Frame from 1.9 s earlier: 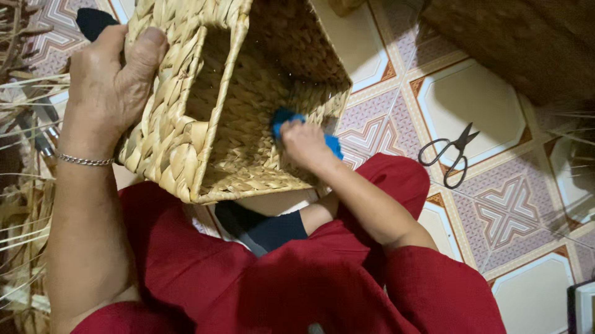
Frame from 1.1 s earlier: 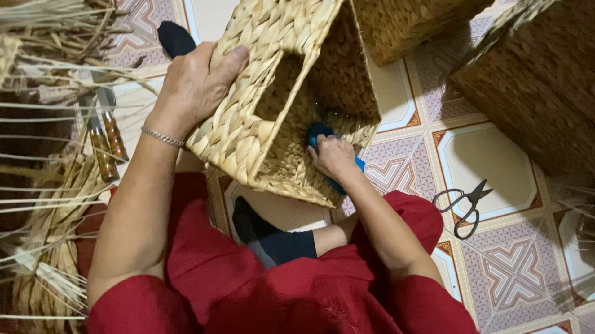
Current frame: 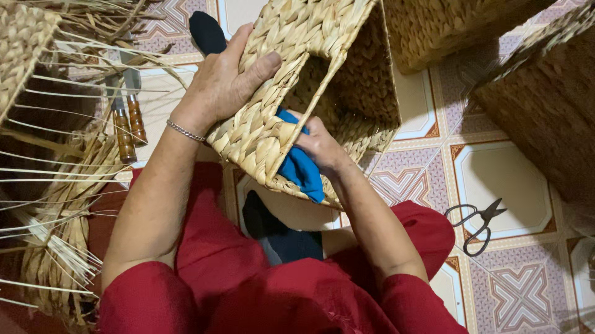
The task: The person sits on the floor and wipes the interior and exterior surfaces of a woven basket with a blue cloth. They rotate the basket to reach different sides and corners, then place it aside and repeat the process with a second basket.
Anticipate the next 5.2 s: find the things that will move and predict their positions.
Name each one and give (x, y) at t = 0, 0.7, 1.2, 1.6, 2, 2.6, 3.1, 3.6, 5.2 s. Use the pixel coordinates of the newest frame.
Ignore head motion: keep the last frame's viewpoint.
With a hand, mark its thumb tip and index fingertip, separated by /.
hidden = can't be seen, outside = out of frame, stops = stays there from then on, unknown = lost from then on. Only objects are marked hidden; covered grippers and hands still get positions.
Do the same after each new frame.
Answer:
blue cloth: (299, 162) (330, 166) (329, 114) (332, 188) (288, 230) (322, 208) (337, 153) (326, 193) (364, 172)
woven basket with handle slots: (307, 97) (307, 117) (295, 142) (281, 163) (284, 169) (293, 174) (305, 152) (308, 140) (320, 144)
left hand: (276, 61)/(256, 24) (273, 68)/(260, 37) (256, 86)/(242, 62) (215, 116)/(213, 85) (214, 149)/(208, 105) (237, 143)/(227, 103) (265, 102)/(252, 91) (268, 82)/(257, 64) (299, 61)/(281, 51)
right hand: (283, 135)/(269, 121) (319, 161)/(316, 146) (328, 147)/(334, 132) (326, 183)/(331, 176) (259, 211)/(268, 213) (312, 202)/(325, 201) (334, 166)/(337, 161) (314, 187)/(319, 179) (361, 168)/(368, 151)

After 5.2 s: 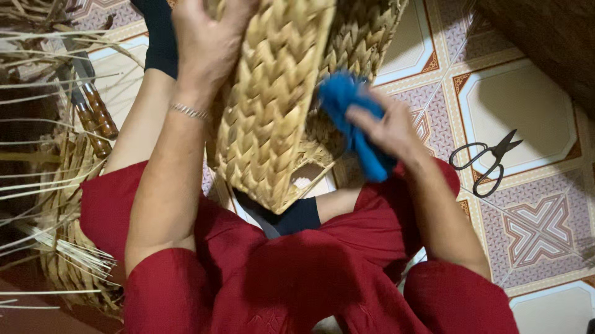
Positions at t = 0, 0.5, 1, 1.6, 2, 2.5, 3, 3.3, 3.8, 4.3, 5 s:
blue cloth: (353, 121) (372, 109) (306, 180) (346, 106) (302, 157) (316, 68) (299, 151) (297, 185) (355, 113) (338, 108) (281, 157)
woven basket with handle slots: (293, 97) hidden hidden (278, 124) (277, 124) (273, 132) (276, 128) (275, 124) (276, 121) (277, 91) (274, 92)
right hand: (348, 117)/(356, 95) (327, 89)/(347, 65) (288, 173)/(293, 167) (304, 91)/(309, 80) (292, 174)/(296, 164) (304, 87)/(313, 68) (295, 169)/(296, 161) (280, 183)/(286, 172) (361, 96)/(361, 87) (329, 84)/(337, 76) (281, 176)/(287, 172)

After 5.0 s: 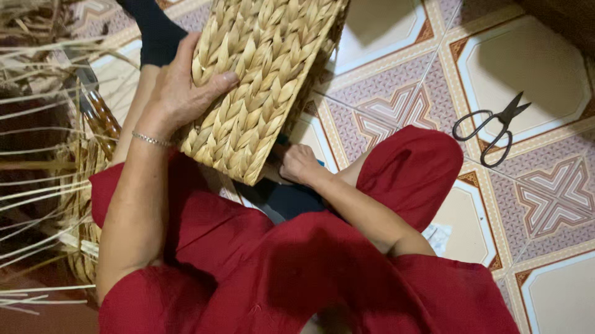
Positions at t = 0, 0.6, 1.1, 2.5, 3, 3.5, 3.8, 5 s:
blue cloth: (284, 147) (353, 115) (299, 153) hidden (318, 139) (354, 76) (347, 58) (330, 109)
woven basket with handle slots: (265, 79) (267, 80) (262, 79) (272, 76) (270, 70) (270, 70) (265, 58) (250, 84)
left hand: (235, 81)/(199, 32) (240, 88)/(206, 39) (237, 78)/(204, 29) (231, 73)/(208, 40) (218, 60)/(204, 35) (208, 159)/(193, 128) (217, 139)/(192, 117) (223, 63)/outside
right hand: (285, 166)/(292, 162) (313, 97)/(317, 79) (294, 148)/(300, 141) (286, 65)/(291, 41) (266, 141)/(263, 113) (342, 68)/(345, 52) (332, 32)/(332, 11) (268, 77)/(273, 64)

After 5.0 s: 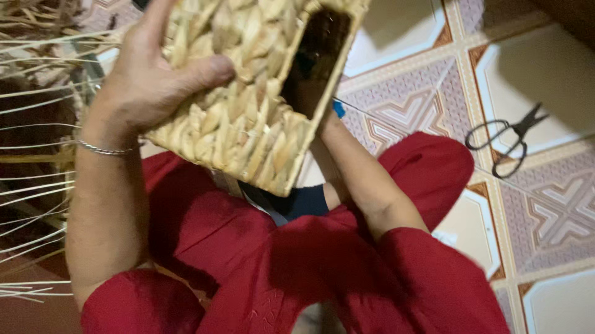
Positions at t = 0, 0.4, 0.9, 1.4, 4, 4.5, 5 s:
blue cloth: (337, 109) (321, 158) (337, 125) (364, 86) (369, 103) stops
woven basket with handle slots: (256, 88) (249, 87) (258, 71) (262, 47) hidden hidden outside
left hand: (228, 67)/outside (215, 77)/outside (221, 86)/outside (227, 60)/outside unknown
right hand: (275, 73)/(280, 59) (286, 137)/(282, 114) (283, 93)/(285, 72) (353, 93)/(366, 67) unknown

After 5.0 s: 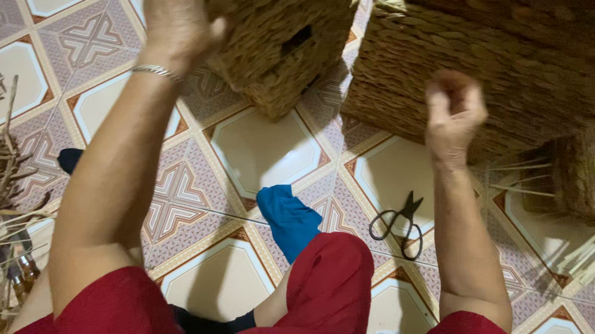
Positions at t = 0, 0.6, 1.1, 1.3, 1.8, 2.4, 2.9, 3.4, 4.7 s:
blue cloth: (290, 221) (290, 221) (290, 221) (290, 221) (290, 221) (290, 221) (290, 221) (290, 221) (276, 214)
woven basket with handle slots: (246, 26) (162, 49) (140, 83) (67, 117) (10, 206) (57, 181) (59, 187) (64, 168) (64, 191)
large woven basket: (288, 79) (288, 79) (288, 79) (288, 79) (288, 79) (288, 79) (247, 88) (217, 68) (157, 70)
left hand: (223, 19)/(220, 2) (124, 98)/(118, 74) (106, 139)/(111, 127) (54, 186)/(54, 166) (30, 292)/(46, 253) outside outside/(1, 279) (2, 285)/(18, 254) outside/(2, 257)
right hand: (437, 89)/(440, 79) (272, 7)/outside (226, 78)/(250, 83) (167, 117)/(169, 108) (182, 262)/(176, 228) (326, 118)/(351, 88) (295, 153)/(302, 140) (291, 82)/(287, 65) (291, 205)/(276, 184)

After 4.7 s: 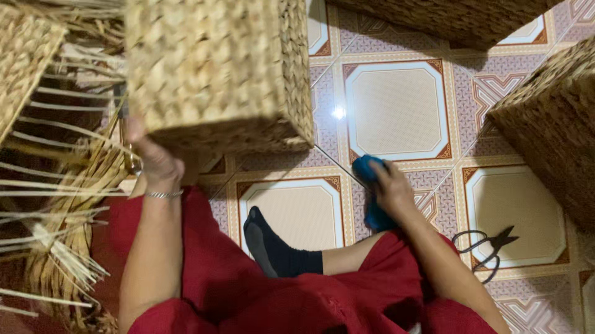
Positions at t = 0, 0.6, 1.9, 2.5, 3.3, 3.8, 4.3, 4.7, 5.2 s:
blue cloth: (374, 190) (277, 94) (102, 284) outside outside (287, 45) (392, 25) (389, 59) (241, 191)
woven basket with handle slots: (218, 74) (240, 61) (344, 71) (313, 94) (319, 88) (322, 86) (322, 93) (317, 98) (329, 92)
left hand: (128, 130)/(125, 103) (170, 117)/(180, 74) (186, 110)/(154, 80) (211, 131)/(165, 85) (179, 116)/(172, 90) (176, 100)/(179, 80) (174, 114)/(180, 92) (168, 116)/(175, 91) (181, 117)/(174, 89)
right hand: (372, 184)/(372, 158) (300, 59)/(311, 5) (217, 186)/(200, 131) outside outside (308, 55)/(319, 28) (409, 21)/(407, 10) (387, 44)/(397, 29) (289, 120)/(282, 103)

